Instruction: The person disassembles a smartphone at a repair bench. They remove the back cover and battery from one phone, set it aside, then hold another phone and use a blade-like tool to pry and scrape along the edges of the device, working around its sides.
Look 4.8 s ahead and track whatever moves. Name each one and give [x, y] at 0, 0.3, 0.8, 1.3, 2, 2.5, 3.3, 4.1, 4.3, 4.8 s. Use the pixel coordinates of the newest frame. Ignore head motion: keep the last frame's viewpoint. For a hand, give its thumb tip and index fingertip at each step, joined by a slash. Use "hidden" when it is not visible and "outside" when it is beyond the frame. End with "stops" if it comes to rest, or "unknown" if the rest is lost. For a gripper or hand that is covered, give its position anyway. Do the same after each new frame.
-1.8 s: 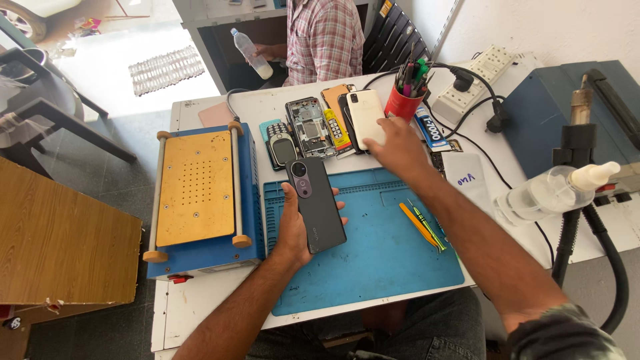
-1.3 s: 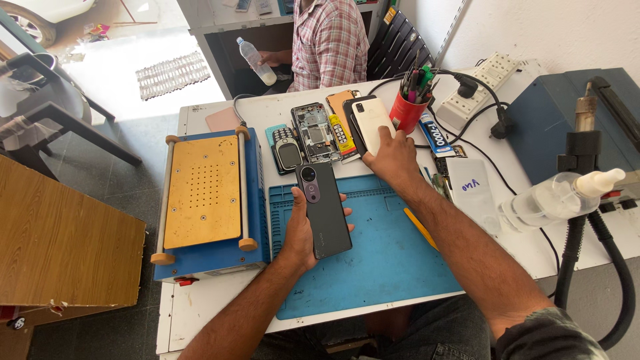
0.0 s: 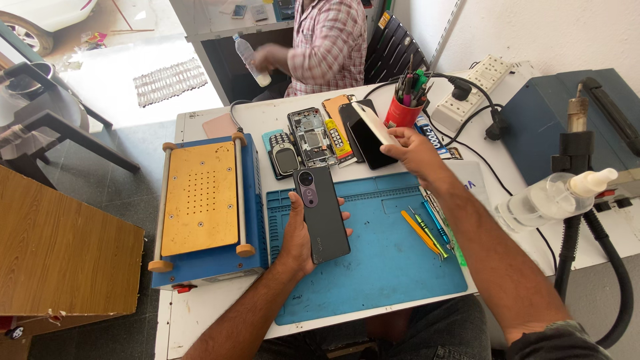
dark grey smartphone with purple camera module: [321, 214] [321, 214] [338, 225] [342, 226] [349, 231] [348, 232] [334, 221] [324, 216] stops
white phone: [375, 125] [377, 132] [375, 132] [375, 132] [375, 132] [374, 137] [464, 152] [403, 156] stops
green toothbrush: [453, 240] [453, 240] [453, 240] [453, 240] [453, 240] [453, 240] [453, 240] [453, 240] [453, 240] [449, 219]
left hand: [292, 195]/[331, 193] [292, 194]/[330, 193] [313, 199]/[354, 207] [317, 200]/[356, 206] [321, 206]/[365, 209] [323, 208]/[368, 214] [299, 200]/[346, 200] [288, 197]/[335, 193] stops
right hand: [380, 146]/[385, 129] [379, 155]/[387, 135] [343, 167]/[348, 131] [332, 165]/[302, 145] [326, 168]/[312, 138] [367, 162]/[388, 126] [451, 179]/[481, 146] [394, 170]/[417, 146] [435, 179]/[448, 158] [454, 234]/[452, 229]

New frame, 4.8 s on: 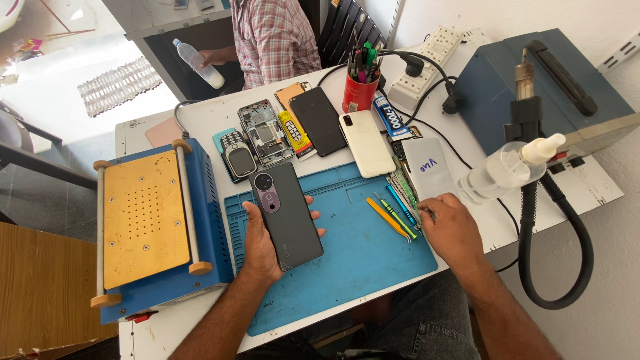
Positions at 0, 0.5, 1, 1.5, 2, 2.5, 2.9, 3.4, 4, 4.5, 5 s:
clear spray bottle: [504, 169] [504, 169] [504, 169] [504, 169] [500, 167] [500, 167] [501, 166] [501, 166] [626, 110] outside [639, 63]
green toothbrush: [414, 201] [415, 201] [410, 189] [417, 187] [416, 185] [417, 185] [422, 193] [426, 209] stops
right hand: [422, 214]/[420, 208] [418, 214]/[416, 205] [408, 208]/[411, 198] [423, 203]/[418, 194] [420, 209]/[420, 198] [423, 202]/[430, 200] [423, 204]/[426, 188] [484, 176]/[576, 134] outside outside outside

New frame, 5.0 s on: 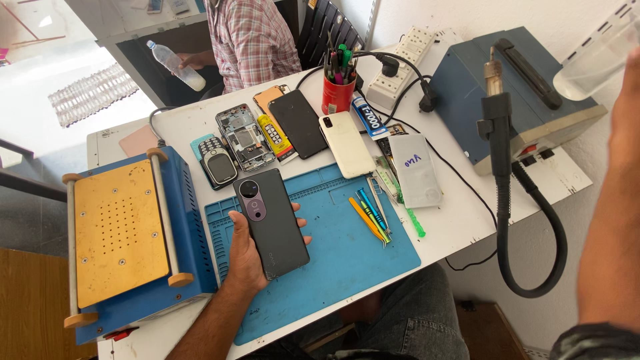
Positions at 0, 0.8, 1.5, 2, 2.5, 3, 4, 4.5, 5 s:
clear spray bottle: [597, 58] [580, 74] stops
silver cover marked V40: [415, 171] [418, 155] stops
green toothbrush: [406, 204] [406, 204] [406, 204] [406, 204] [406, 204] [406, 204] [395, 188] [399, 198] [404, 213]
opened phone with exposed battery: [390, 150] [390, 150] [395, 172] [399, 173] [396, 168] [390, 165] stops
right hand: [618, 44]/[638, 28] [421, 170]/[421, 143] [420, 209]/[408, 169] [434, 203]/[423, 167] [421, 200]/[417, 176] [417, 202]/[412, 183] [404, 205]/[405, 195] [391, 217]/[393, 212] [405, 203]/[405, 195]

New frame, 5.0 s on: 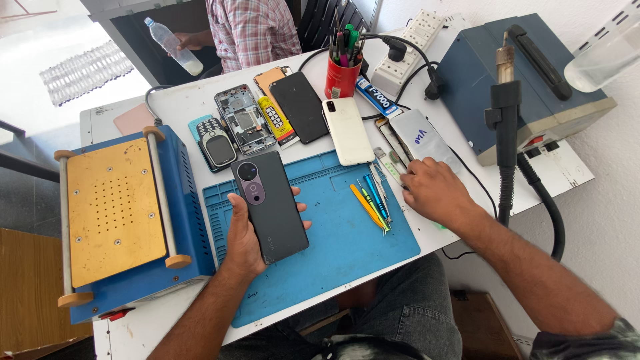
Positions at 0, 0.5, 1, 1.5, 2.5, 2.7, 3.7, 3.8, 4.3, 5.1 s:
dark grey smartphone with purple camera module: [270, 207] [275, 209] [277, 231] [273, 231] [284, 224] [285, 225] [284, 233] [282, 233] [271, 205] [271, 210]
flat metal pry tool with green label: [390, 168] [417, 165] [369, 174] [351, 201] [359, 187] [357, 189] [354, 186] [355, 184] [365, 217] [361, 232]
left hand: [231, 195]/[281, 182] [232, 199]/[288, 183] [243, 203]/[293, 203] [237, 205]/[289, 202] [243, 211]/[302, 195] [244, 212]/[301, 195] [244, 208]/[308, 206] [243, 206]/[307, 205] [231, 200]/[282, 187] [230, 193]/[285, 181]
right hand: [407, 192]/[407, 184] [430, 178]/[433, 175] [356, 201]/[352, 196] [320, 213]/[319, 205] [324, 189]/[321, 176] [321, 191]/[319, 177] [318, 197]/[317, 190] [320, 193]/[319, 186] [329, 222]/[325, 213] [326, 240]/[322, 229]

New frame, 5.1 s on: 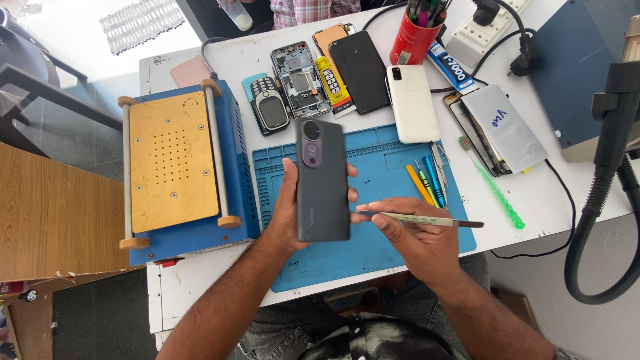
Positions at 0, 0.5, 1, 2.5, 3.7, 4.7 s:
dark grey smartphone with purple camera module: [322, 181] [345, 203] [344, 204] [346, 224] [374, 199] [372, 197]
flat metal pry tool with green label: [421, 219] [433, 171] [419, 180] [434, 144] hidden hidden
left hand: [282, 159]/[340, 152] [316, 179]/[369, 175] [316, 180]/[367, 174] [316, 197]/[376, 200] [314, 274]/[277, 235] [156, 282]/[140, 268]
right hand: [379, 222]/[375, 209] [396, 166]/[394, 153] [377, 165]/[378, 153] [392, 181]/[393, 177] [394, 223]/[388, 203] [391, 220]/[386, 203]

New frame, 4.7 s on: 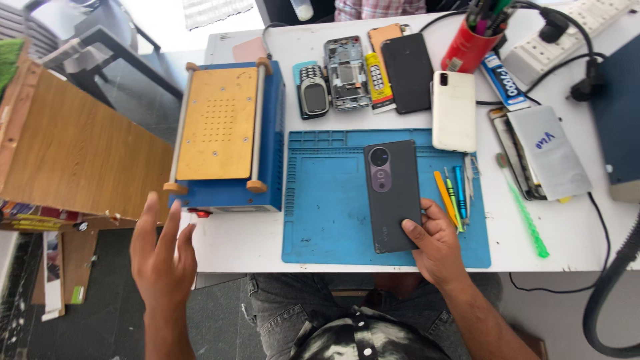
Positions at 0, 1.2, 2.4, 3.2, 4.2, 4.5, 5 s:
dark grey smartphone with purple camera module: [394, 196] [353, 178] [355, 184] [346, 174] [345, 187] [343, 188] [337, 181]
flat metal pry tool with green label: hidden [410, 198] [461, 184] [434, 207] [420, 163] [417, 163] [385, 184]
left hand: [186, 228]/[176, 212] [318, 141]/[376, 152] [310, 149]/[379, 152] [306, 143]/[359, 144] [311, 156]/[362, 154] [305, 162]/[347, 158] [331, 185]/[346, 152]
right hand: [409, 221]/[407, 205] [413, 172]/[421, 162] [441, 190]/[429, 180] [404, 207]/[393, 197] [385, 157]/[386, 141] [382, 157]/[384, 142] [363, 156]/[371, 150]

